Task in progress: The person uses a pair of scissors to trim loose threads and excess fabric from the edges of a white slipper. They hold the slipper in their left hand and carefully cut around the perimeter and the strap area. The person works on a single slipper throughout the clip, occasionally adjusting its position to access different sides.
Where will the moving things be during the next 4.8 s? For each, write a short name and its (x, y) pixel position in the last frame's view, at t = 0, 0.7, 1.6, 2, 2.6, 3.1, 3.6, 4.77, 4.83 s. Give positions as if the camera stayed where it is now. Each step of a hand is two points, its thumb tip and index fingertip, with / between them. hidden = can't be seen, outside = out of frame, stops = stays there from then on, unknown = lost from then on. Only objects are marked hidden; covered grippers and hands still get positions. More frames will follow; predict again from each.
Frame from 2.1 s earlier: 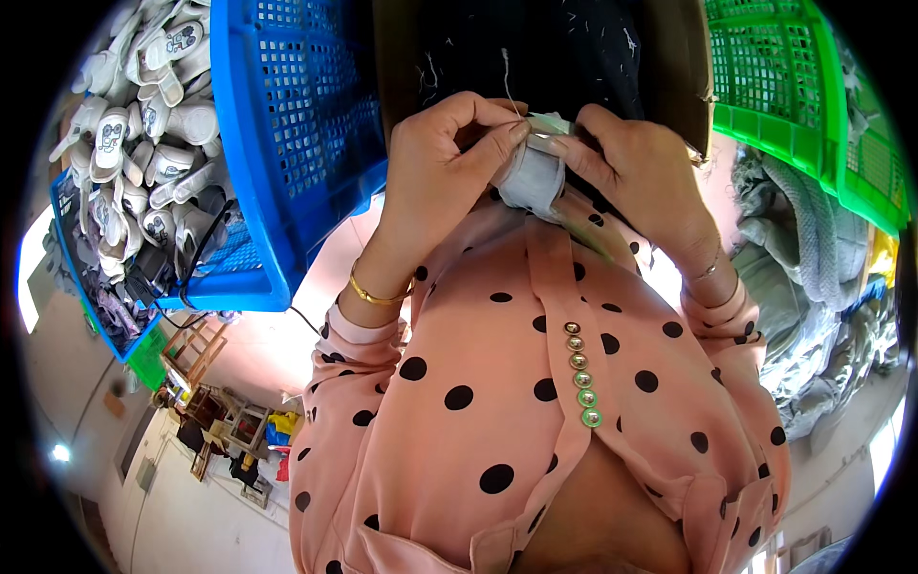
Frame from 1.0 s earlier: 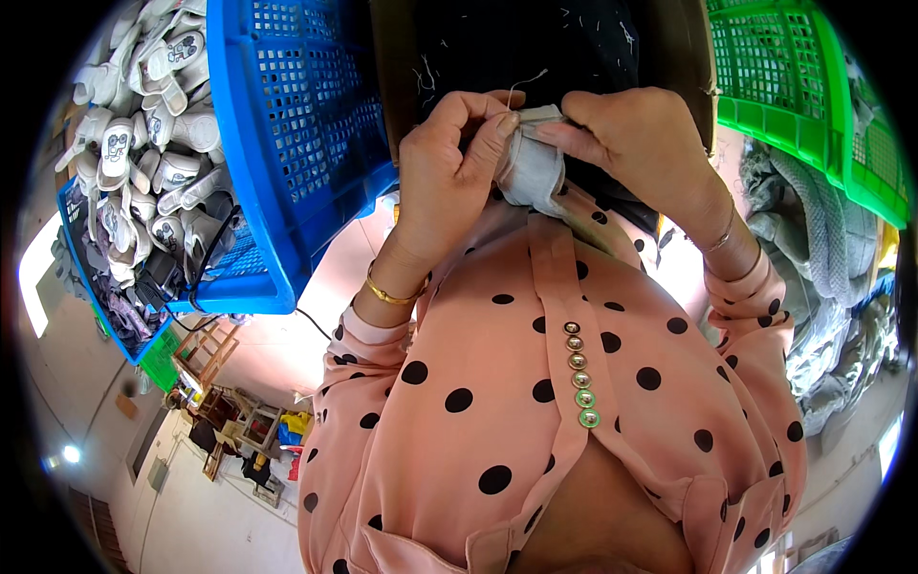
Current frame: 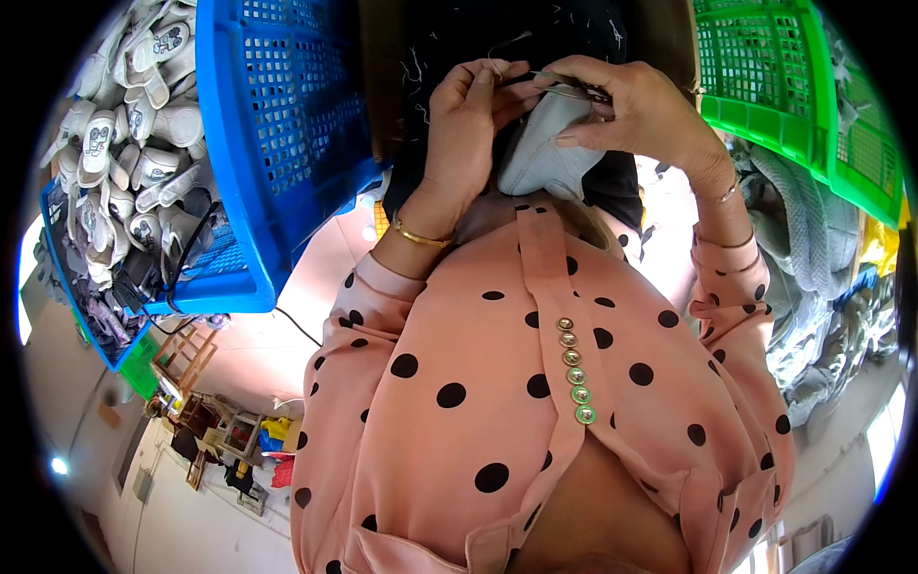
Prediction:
white slipper with strap and cartoon print: (554, 149) (540, 151) (547, 142) (545, 144) (545, 145) (559, 151) (558, 168) (544, 148) (545, 149)
small metal thread scissors: (585, 95) (574, 90) (597, 100) (596, 102) (595, 109) (597, 121) (571, 121) (572, 178) (573, 179)
left hand: (491, 66)/(510, 66) (518, 94)/(530, 110) (524, 111)/(526, 115) (519, 129)/(513, 131) (527, 88)/(529, 90) (546, 89)/(531, 126) (546, 95)/(538, 134) (516, 182)/(516, 171) (517, 185)/(518, 166)
right hand: (560, 131)/(548, 79) (558, 110)/(549, 78) (566, 114)/(564, 86) (565, 115)/(565, 87) (565, 116)/(567, 87) (577, 132)/(595, 106) (570, 133)/(613, 119) (535, 195)/(549, 183) (535, 195)/(548, 184)

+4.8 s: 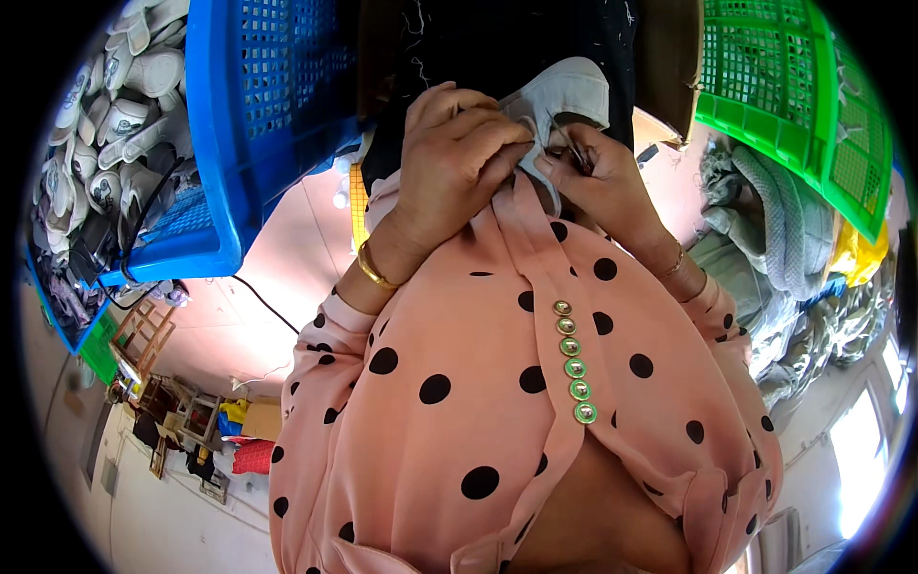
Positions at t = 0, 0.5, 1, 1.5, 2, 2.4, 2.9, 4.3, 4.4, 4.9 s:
white slipper with strap and cartoon print: (552, 115) (558, 121) (559, 121) (559, 121) (563, 117) (572, 114) (563, 117) (554, 118) stops
small metal thread scissors: (577, 149) (586, 155) (586, 161) (583, 159) (601, 163) (606, 168) (583, 155) (585, 155) (585, 153) (566, 148)
left hand: (520, 149)/(525, 128) (529, 184)/(543, 116) (529, 185)/(540, 117) (531, 183)/(540, 116) (535, 170)/(547, 134) (560, 158)/(563, 138) (529, 136)/(526, 144) (527, 157)/(519, 157) (522, 153)/(518, 151) (521, 151)/(517, 147)
right hand: (538, 161)/(548, 153) (570, 173)/(610, 165) (572, 175)/(611, 173) (569, 163)/(597, 163) (588, 173)/(610, 168) (591, 180)/(618, 183) (575, 173)/(616, 168) (556, 174)/(574, 164) (569, 174)/(602, 161) (568, 163)/(611, 150)

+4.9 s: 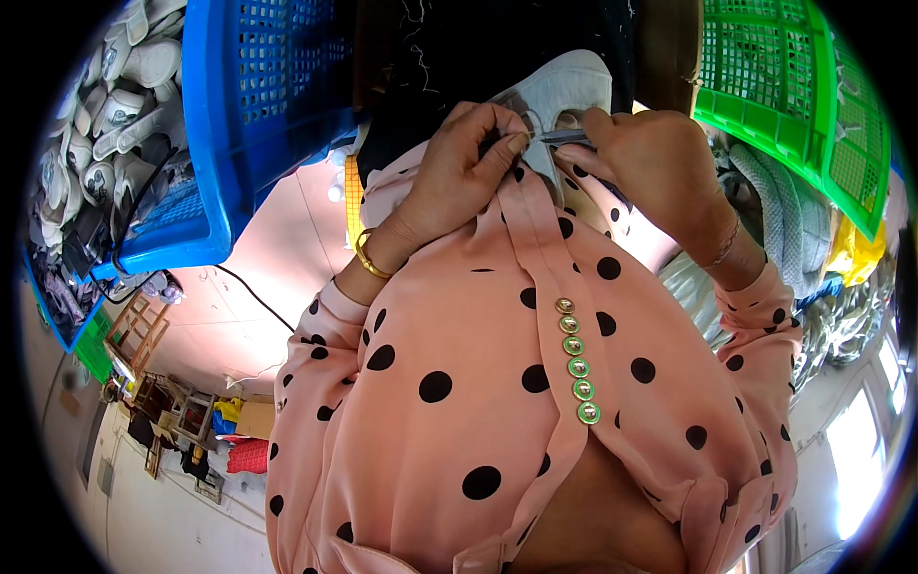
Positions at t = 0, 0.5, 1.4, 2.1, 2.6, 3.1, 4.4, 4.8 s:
white slipper with strap and cartoon print: (554, 103) (544, 107) (551, 107) (551, 105) (553, 104) (559, 109) (548, 144) (560, 144)
small metal thread scissors: (567, 136) (588, 135) (573, 139) (559, 141) (555, 143) (591, 139) (623, 69) (622, 52)
left hand: (521, 139)/(516, 135) (464, 86)/(462, 82) (524, 152)/(518, 146) (524, 157)/(519, 151) (504, 144)/(509, 132) (518, 133)/(538, 93) (538, 69)/(545, 68) (552, 55)/(559, 65)
right hand: (569, 152)/(612, 140) (563, 159)/(592, 155) (571, 159)/(617, 140) (579, 154)/(615, 144) (587, 146)/(601, 147) (559, 155)/(557, 153) (602, 96)/(663, 80) (613, 84)/(674, 66)

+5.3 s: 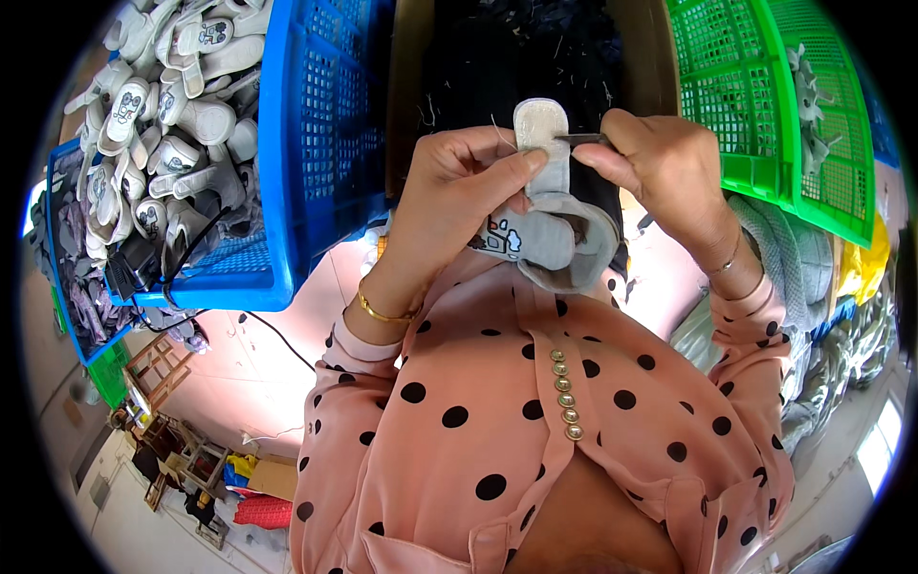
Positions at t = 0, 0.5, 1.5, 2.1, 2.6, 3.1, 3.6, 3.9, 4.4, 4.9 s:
white slipper with strap and cartoon print: (548, 224) (547, 220) (551, 229) (556, 237) (553, 240) (546, 209) (552, 203) (558, 194) (549, 187) (552, 187)
small metal thread scissors: (588, 138) (596, 147) (591, 151) (587, 150) (598, 146) (604, 142) (599, 143) (612, 123) (610, 109) (582, 129)
left hand: (538, 157)/(543, 160) (540, 162)/(549, 157) (547, 176)/(555, 172) (561, 181)/(567, 177) (559, 191)/(561, 187) (524, 156)/(541, 150) (546, 146)/(538, 147) (549, 126)/(537, 131) (551, 138)/(544, 115) (539, 137)/(539, 130)
right hand: (579, 158)/(628, 146) (584, 174)/(638, 153) (578, 177)/(630, 160) (580, 169)/(635, 162) (568, 159)/(573, 161) (574, 155)/(567, 159) (562, 143)/(566, 135) (572, 126)/(573, 125) (577, 113)/(577, 121) (579, 148)/(614, 135)

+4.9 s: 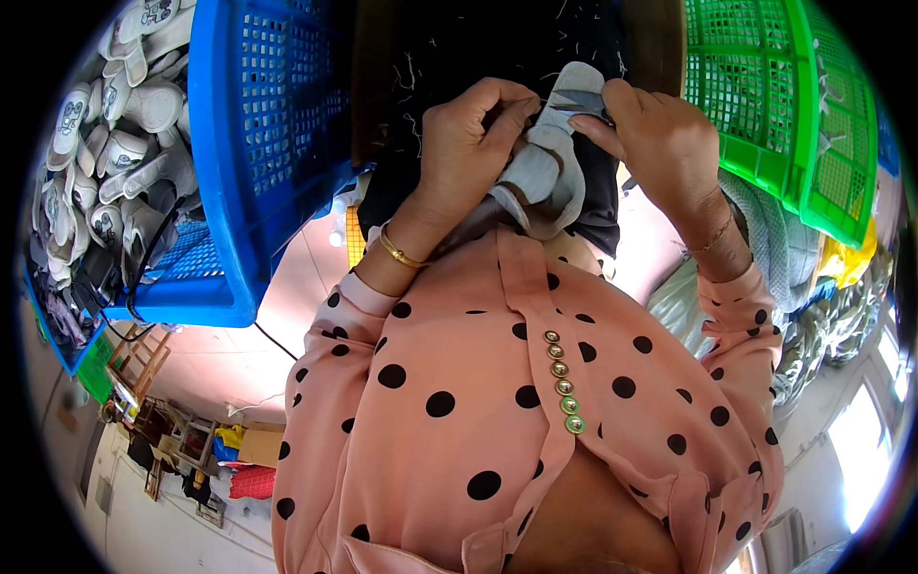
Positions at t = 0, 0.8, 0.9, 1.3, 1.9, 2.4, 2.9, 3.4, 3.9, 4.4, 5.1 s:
white slipper with strap and cartoon print: (545, 166) (547, 166) (551, 168) (548, 170) (518, 243) (524, 258) (523, 262) (537, 250) (537, 239) (536, 235) (526, 239)
small metal thread scissors: (585, 103) (604, 107) (602, 108) (607, 89) (576, 193) (562, 199) (557, 203) (600, 177) (596, 177) (580, 185) (564, 190)
left hand: (533, 108)/(533, 99) (542, 119)/(527, 96) (543, 118)/(539, 104) (531, 134)/(535, 110) (511, 204)/(509, 195) (518, 221)/(520, 207) (523, 224)/(522, 211) (530, 221)/(530, 204) (492, 190)/(504, 170) (527, 198)/(525, 190) (518, 198)/(509, 187)
right hand: (580, 124)/(624, 115) (565, 107)/(578, 105) (567, 105)/(571, 112) (577, 97)/(572, 112) (561, 211)/(607, 184) (552, 223)/(602, 206) (551, 222)/(599, 207) (558, 205)/(561, 188) (551, 202)/(564, 190) (551, 208)/(557, 187) (535, 212)/(555, 198)

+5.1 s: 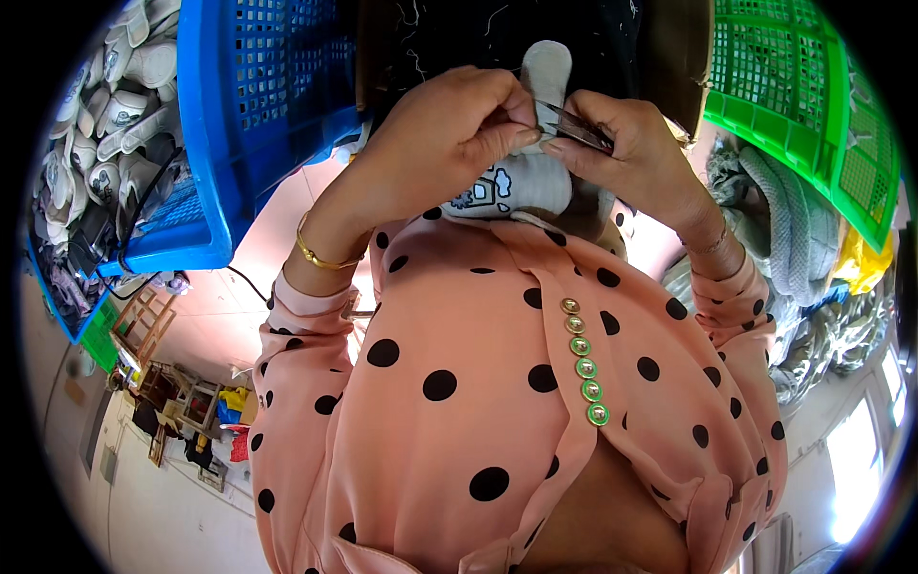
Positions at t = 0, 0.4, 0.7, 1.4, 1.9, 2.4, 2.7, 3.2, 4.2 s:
white slipper with strap and cartoon print: (536, 178) (526, 171) (528, 160) (525, 160) (526, 162) (525, 161) (525, 162) (524, 163) (520, 155)
small metal thread scissors: (581, 128) (598, 114) (591, 104) (572, 103) (569, 102) (568, 101) (575, 99) (565, 102) (554, 92)
left hand: (528, 131)/(518, 120) (544, 111)/(537, 117) (541, 100)/(533, 106) (538, 105)/(533, 108) (537, 105)/(530, 111) (538, 108)/(531, 110) (537, 106)/(531, 112) (531, 106)/(526, 112) (504, 98)/(512, 102)
right hand: (548, 149)/(570, 136) (554, 131)/(563, 114) (582, 128)/(626, 111) (571, 120)/(627, 111) (574, 122)/(631, 109) (574, 122)/(630, 109) (574, 118)/(633, 105) (564, 124)/(623, 107) (533, 108)/(555, 98)

